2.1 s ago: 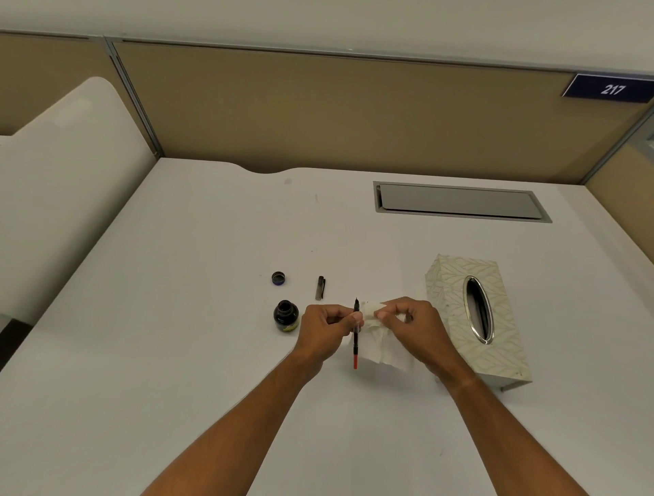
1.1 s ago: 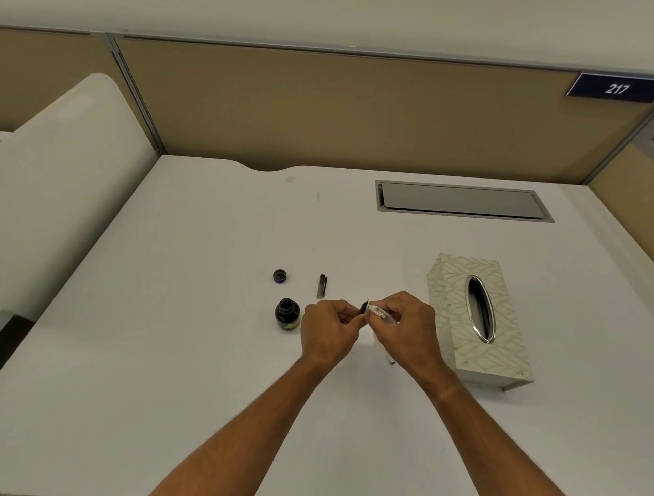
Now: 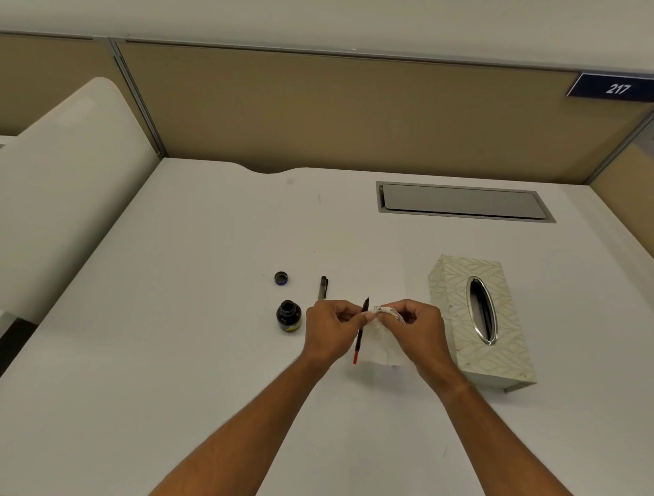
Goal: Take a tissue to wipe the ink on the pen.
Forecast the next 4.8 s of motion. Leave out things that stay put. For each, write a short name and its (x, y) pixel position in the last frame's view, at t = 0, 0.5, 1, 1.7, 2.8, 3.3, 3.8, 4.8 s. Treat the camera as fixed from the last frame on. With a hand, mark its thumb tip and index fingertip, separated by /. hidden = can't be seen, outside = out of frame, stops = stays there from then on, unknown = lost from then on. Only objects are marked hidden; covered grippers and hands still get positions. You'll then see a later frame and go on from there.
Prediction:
white tissue: (381, 337) (385, 315) (388, 306) (386, 312) (383, 314) (385, 313) (385, 309) (389, 307)
fountain pen nib section with red-tipped converter: (361, 330) (364, 327) (365, 327) (359, 322) (364, 309) (366, 308) (363, 327) (366, 330)
right hand: (378, 311)/(380, 309) (378, 313)/(374, 311) (388, 305)/(388, 310) (374, 311)/(378, 297) (370, 309)/(371, 301) (371, 309)/(372, 302) (374, 310)/(375, 303) (377, 305)/(377, 295)

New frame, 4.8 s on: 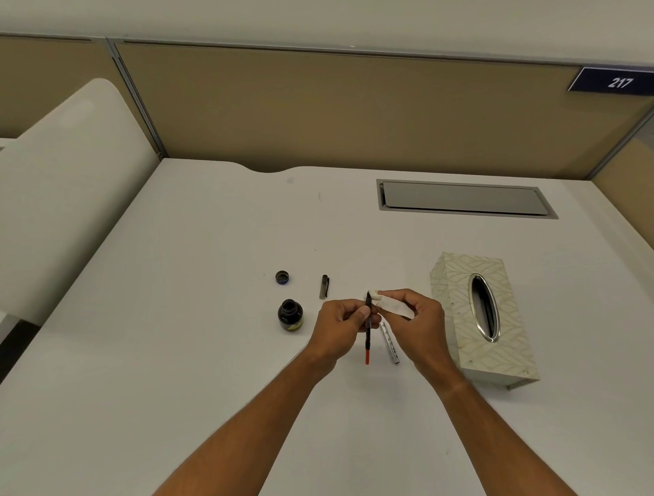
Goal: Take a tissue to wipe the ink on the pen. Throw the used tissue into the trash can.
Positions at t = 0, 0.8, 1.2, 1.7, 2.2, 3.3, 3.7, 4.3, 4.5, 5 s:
white tissue: (390, 305) (387, 305) (391, 312) (378, 314) (390, 311) (371, 296) (351, 299) (339, 298) (330, 297) (326, 292)
fountain pen nib section with red-tipped converter: (368, 328) (366, 329) (363, 322) (368, 300) (364, 306) (371, 344) (374, 340) (363, 331) (361, 329) (361, 316)
left hand: (364, 308)/(378, 311) (364, 310)/(377, 314) (371, 311)/(369, 309) (367, 310)/(366, 306) (368, 311)/(365, 310) (378, 326)/(376, 331) (379, 319)/(382, 323) (364, 310)/(370, 313) (361, 307)/(367, 312) (358, 297)/(368, 297)
right hand: (378, 303)/(378, 293) (379, 307)/(376, 298) (378, 310)/(376, 298) (367, 313)/(372, 303) (382, 307)/(381, 303) (375, 304)/(376, 291) (368, 310)/(360, 307) (385, 313)/(382, 310) (378, 336)/(388, 342) (374, 332)/(375, 327)

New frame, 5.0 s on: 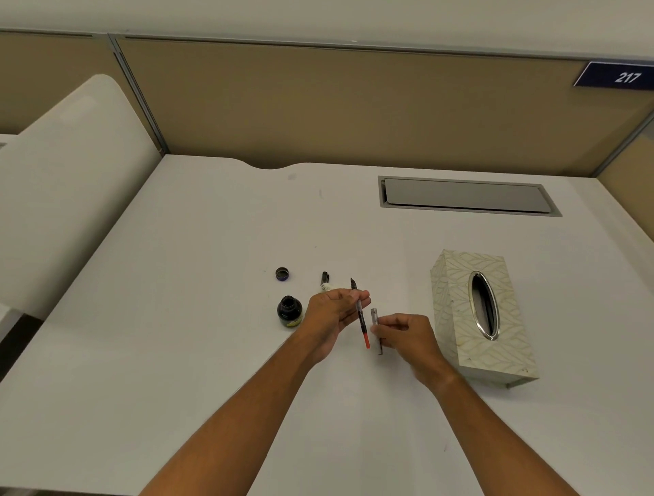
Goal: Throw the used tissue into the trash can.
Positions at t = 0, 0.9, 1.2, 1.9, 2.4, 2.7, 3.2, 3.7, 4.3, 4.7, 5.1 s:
white tissue: (325, 288) (310, 278) (318, 284) (324, 295) (325, 299) (323, 301) (320, 304) (322, 302) (325, 299) stops
fountain pen nib section with red-tipped converter: (360, 313) (348, 294) (353, 296) (358, 303) stops
clear pen barrel: (377, 331) (372, 346) (372, 342) (370, 337) stops
left hand: (357, 294)/(366, 294) (342, 276)/(349, 276) (348, 283)/(355, 283) (356, 299)/(364, 299) (356, 302)/(364, 302) (355, 303)/(364, 303) (353, 303)/(362, 304) (355, 303)/(364, 305) stops
right hand: (373, 329)/(374, 324) (367, 345)/(365, 337) (366, 338)/(365, 332) (365, 331)/(362, 327) (358, 331)/(363, 325) (361, 325)/(358, 326) stops

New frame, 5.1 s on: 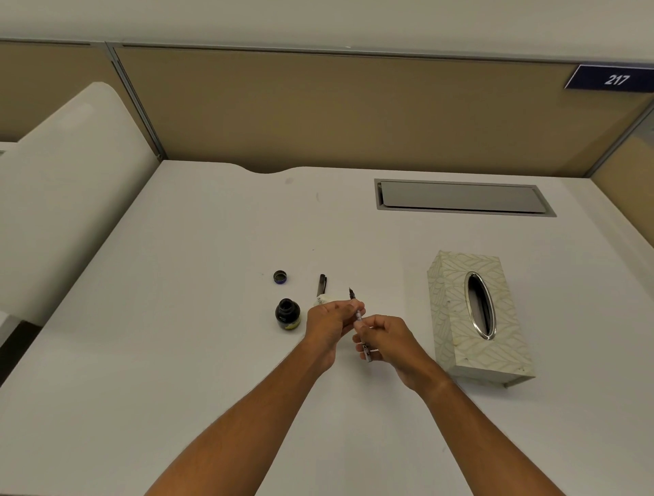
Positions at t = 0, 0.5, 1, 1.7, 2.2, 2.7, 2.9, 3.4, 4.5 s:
white tissue: (324, 299) (325, 300) (325, 301) (325, 302) (324, 301) (330, 304) (332, 305) (321, 326) (217, 481)
fountain pen nib section with red-tipped converter: (356, 304) (358, 305) (363, 308) (360, 311) (374, 319) (372, 321) (372, 321) hidden (340, 377)
clear pen barrel: (364, 340) (367, 341) (368, 343) (367, 347) (380, 342) (378, 343) (376, 338) hidden (349, 403)
left hand: (356, 306)/(362, 306) (359, 307)/(364, 309) (364, 308)/(368, 314) (364, 309)/(366, 318) (367, 318)/(367, 321) (368, 322)/(368, 329) (367, 323)/(368, 332) (354, 355)/(356, 367) (222, 492)/(212, 467)
right hand: (355, 326)/(353, 328) (356, 330)/(357, 334) (355, 333)/(357, 334) (357, 334)/(356, 339) (373, 338)/(377, 349) (369, 338)/(381, 347) (369, 330)/(379, 330) (332, 322)/(320, 326) (218, 475)/(220, 489)

